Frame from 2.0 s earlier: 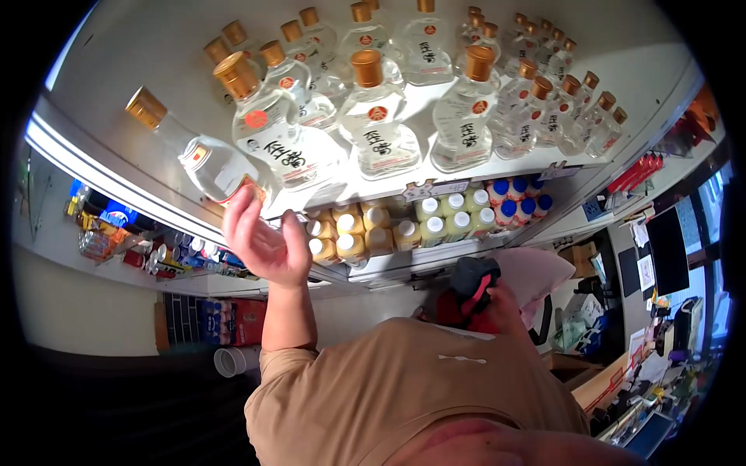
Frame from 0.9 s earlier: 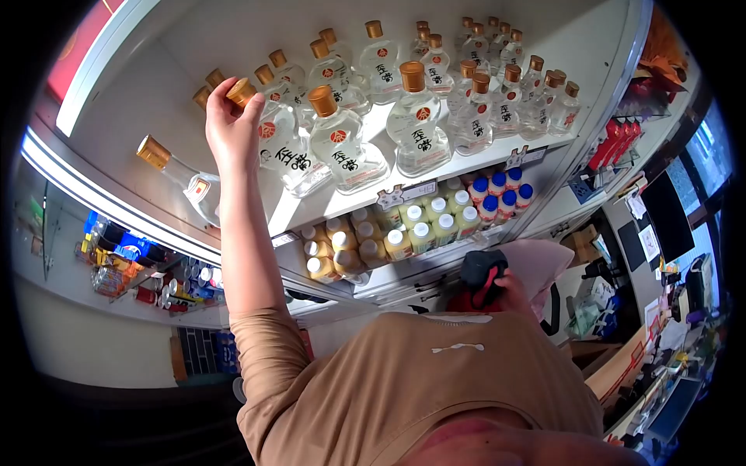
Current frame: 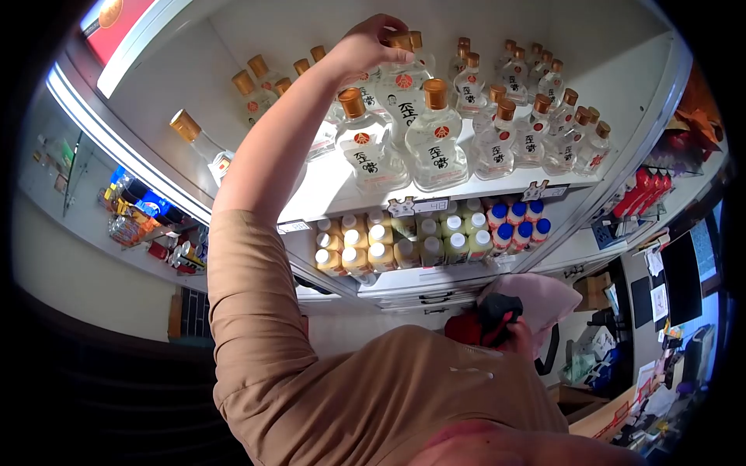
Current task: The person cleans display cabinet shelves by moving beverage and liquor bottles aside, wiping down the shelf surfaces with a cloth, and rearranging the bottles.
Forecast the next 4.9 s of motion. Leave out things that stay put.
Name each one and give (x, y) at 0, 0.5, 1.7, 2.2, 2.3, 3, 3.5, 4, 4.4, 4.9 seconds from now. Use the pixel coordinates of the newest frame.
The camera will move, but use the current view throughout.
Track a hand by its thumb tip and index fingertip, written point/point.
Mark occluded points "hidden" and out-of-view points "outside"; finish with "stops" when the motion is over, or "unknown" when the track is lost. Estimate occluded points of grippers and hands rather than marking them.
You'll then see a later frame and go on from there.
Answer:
tall clear liquor bottle with red label and gold cap: (213, 157) (213, 157) (191, 235) (190, 234) (190, 234) (193, 234) (190, 236) (194, 232) stops
dark gray and pink cloth: (499, 315) (479, 302) (252, 173) (266, 192) (261, 210) (314, 199) (313, 191) stops
curvy clear liquor bottle with gold cap: (404, 99) (388, 98) stops
curvy clear liquor bottle with gold cap: (304, 70) (304, 70) (304, 70) (304, 70) (304, 70) (304, 70) (296, 130) (312, 129) (327, 126) (326, 118)
left hand: (413, 57)/(401, 29) (203, 120)/(160, 111) (167, 176)/(162, 162) (169, 176)/(162, 162) (168, 175)/(160, 161) (169, 176)/(161, 164) (169, 177)/(167, 174) (172, 175)/(165, 162) stops
right hand: (511, 327)/(500, 308) (494, 317)/(484, 300) (260, 164)/(257, 160) (268, 189)/(261, 185) (268, 207)/(259, 198) (304, 187)/(298, 180) (298, 99)/(295, 96) (320, 95)/(322, 91) (346, 85)/(346, 84) (351, 79)/(346, 76)

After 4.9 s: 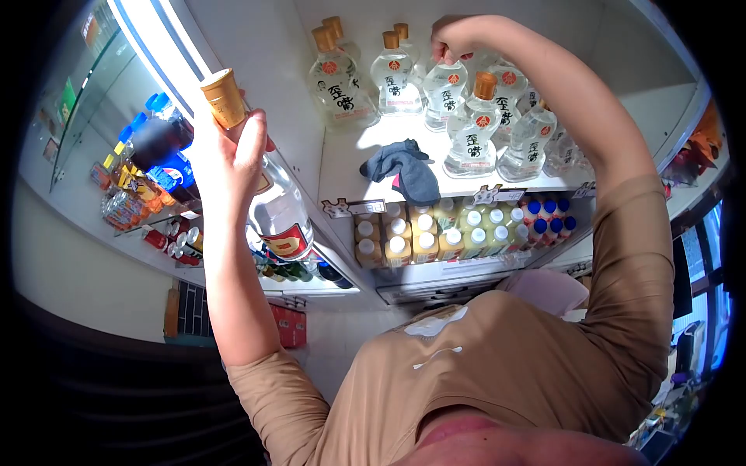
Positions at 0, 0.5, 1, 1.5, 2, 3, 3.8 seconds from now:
dark gray and pink cloth: (402, 168) (402, 168) (402, 168) (402, 168) (402, 168) (405, 116) (357, 155)
curvy clear liquor bottle with gold cap: (446, 93) (445, 91) (448, 78) stops
curvy clear liquor bottle with gold cap: (394, 76) (394, 76) (388, 78) (410, 75) (421, 76) (430, 53) (430, 53)
right hand: (451, 62)/(441, 59) (443, 62)/(443, 51) (394, 58)/(385, 46) (425, 53)/(410, 45) (431, 51)/(422, 42) (403, 88)/(395, 85) (345, 153)/(329, 155)

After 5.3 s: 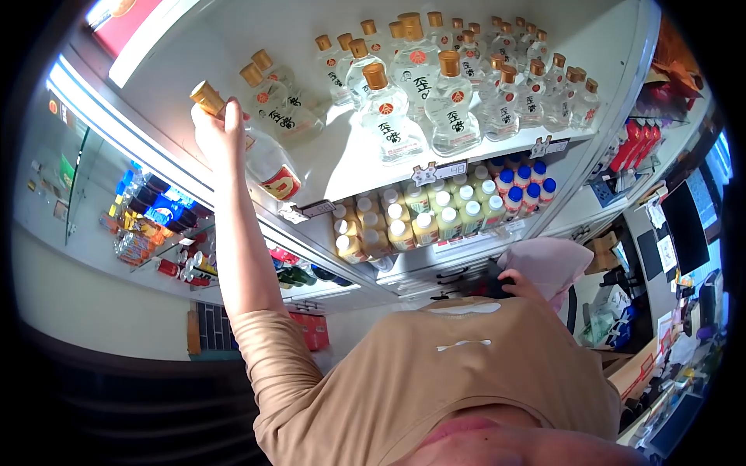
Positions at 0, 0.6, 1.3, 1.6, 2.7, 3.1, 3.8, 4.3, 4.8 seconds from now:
dark gray and pink cloth: (495, 287) (476, 271) (484, 266) (491, 270) (493, 268) (490, 268) (502, 271) (496, 276) (497, 284)
curvy clear liquor bottle with gold cap: (275, 110) (275, 110) (275, 110) (276, 111) (336, 97) stops
curvy clear liquor bottle with gold cap: (281, 80) (281, 80) (281, 80) (281, 80) (281, 80) (281, 80) (285, 97) (295, 126) (317, 132)
left hand: (232, 99)/(218, 96) (233, 106)/(212, 104) (260, 61)/(252, 39) (261, 70)/(249, 66) (327, 34)/(311, 44) (320, 20)/(296, 45) (265, 66)/(261, 67) (263, 89)/(267, 79) (284, 89)/(284, 81)
right hand: (503, 288)/(501, 279) (487, 274)/(480, 262) (491, 270)/(485, 259) (496, 277)/(492, 264) (500, 278)/(496, 263) (498, 277)/(494, 263) (510, 283)/(507, 269) (504, 283)/(500, 270) (504, 286)/(499, 274)

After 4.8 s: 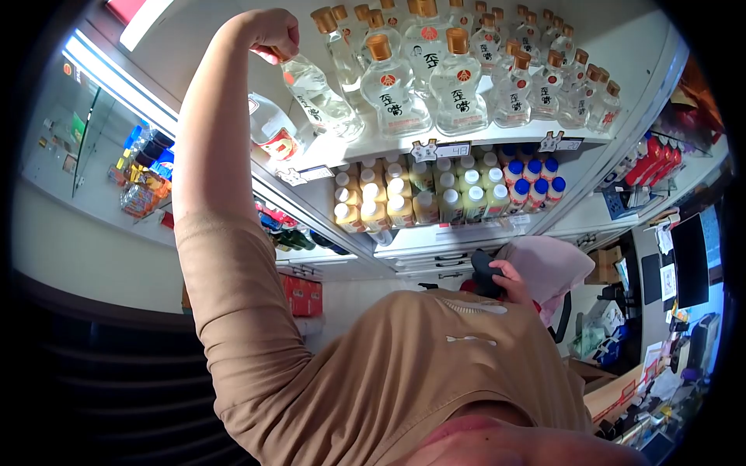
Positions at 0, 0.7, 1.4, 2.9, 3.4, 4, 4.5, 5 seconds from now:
dark gray and pink cloth: (485, 274) (384, 122) (314, 62) (341, 115) (357, 155) (385, 262) (322, 145) (317, 79)
curvy clear liquor bottle with gold cap: (317, 98) (247, 241) (293, 338) (303, 312) (300, 307) (298, 293) (294, 308) (295, 324)
left hand: (289, 55)/(291, 47) (189, 211)/(189, 193) (266, 340)/(259, 333) (279, 316)/(273, 305) (275, 310)/(269, 298) (270, 296)/(265, 282) (266, 311)/(259, 298) (269, 328)/(261, 318)
right hand: (494, 278)/(491, 265) (396, 160)/(386, 120) (298, 75)/(297, 62) (314, 134)/(314, 132) (335, 194)/(335, 194) (397, 236)/(392, 236) (326, 103)/(320, 94) (301, 92)/(311, 77)

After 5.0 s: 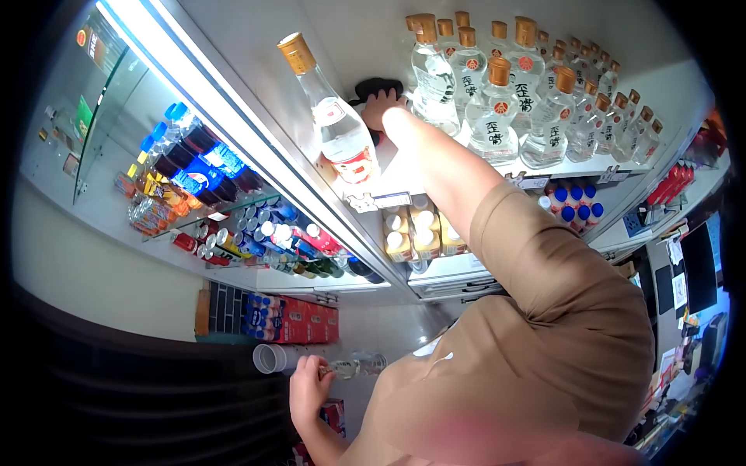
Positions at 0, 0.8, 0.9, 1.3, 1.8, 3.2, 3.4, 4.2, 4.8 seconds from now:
dark gray and pink cloth: (378, 93) (409, 147) (418, 145) (463, 187) (559, 295) (567, 284) (568, 286) (569, 284) (569, 279)
curvy clear liquor bottle with gold cap: (432, 79) (432, 79) (432, 79) (432, 79) (432, 79) (441, 81) (437, 86) (433, 92) (388, 101)
curvy clear liquor bottle with gold cap: (354, 366) (364, 341) (374, 332) (426, 266) (406, 83) (341, 38) stops
left hand: (331, 375)/(322, 364) (336, 347)/(331, 333) (338, 337)/(334, 322) (358, 218)/(358, 179) (394, 1)/outside (451, 26)/(422, 29) (440, 29)/(405, 32) (414, 42)/(408, 35) (344, 52)/(360, 42)
right hand: (361, 106)/(369, 90) (416, 172)/(415, 161) (432, 182)/(429, 169) (493, 229)/(486, 212) (572, 289)/(569, 280) (583, 279)/(579, 272) (583, 279)/(579, 271) (582, 278)/(578, 271) (582, 273)/(578, 266)

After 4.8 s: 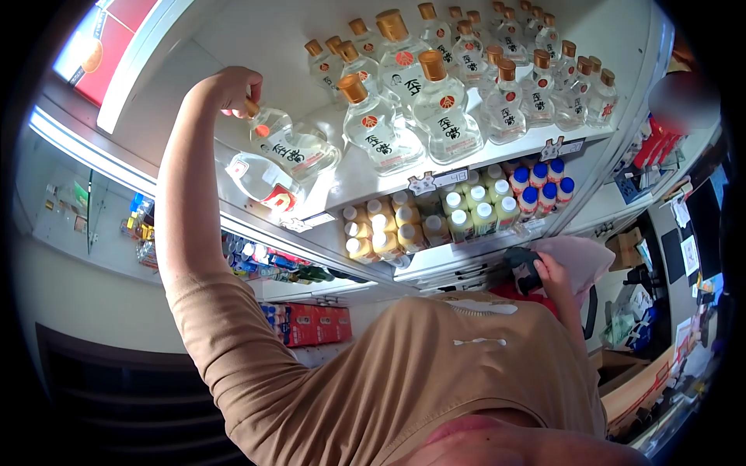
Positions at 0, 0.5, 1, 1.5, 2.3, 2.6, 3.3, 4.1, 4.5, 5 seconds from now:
dark gray and pink cloth: (523, 269) (523, 270) (518, 268) (517, 268) (362, 147) (372, 165) (378, 255) (444, 249) (445, 255) (444, 257)
curvy clear liquor bottle with gold cap: (356, 68) (356, 68) (356, 68) (356, 68) (356, 68) (356, 68) (356, 68) (361, 88) (337, 105) (325, 117)
curvy clear liquor bottle with gold cap: (283, 142) (272, 142) (239, 113) stops
curvy clear liquor bottle with gold cap: (373, 129) (373, 129) (376, 132) (309, 157) (299, 159) (298, 158) (321, 159) stops
left hand: (237, 115)/(250, 98) (229, 119)/(243, 101) (365, 99)/(361, 90) (288, 131)/(285, 124) (277, 134)/(274, 125) (276, 133)/(274, 121) (319, 81)/(310, 54) (342, 44)/(340, 42) (320, 64)/(311, 67) (303, 74)/(294, 73)
right hand: (537, 262)/(535, 254) (538, 261)/(534, 253) (534, 260)/(530, 252) (532, 262)/(529, 253) (369, 148)/(353, 129) (371, 172)/(366, 167) (371, 230)/(358, 227) (444, 237)/(436, 232) (445, 243)/(435, 237) (444, 245)/(433, 240)

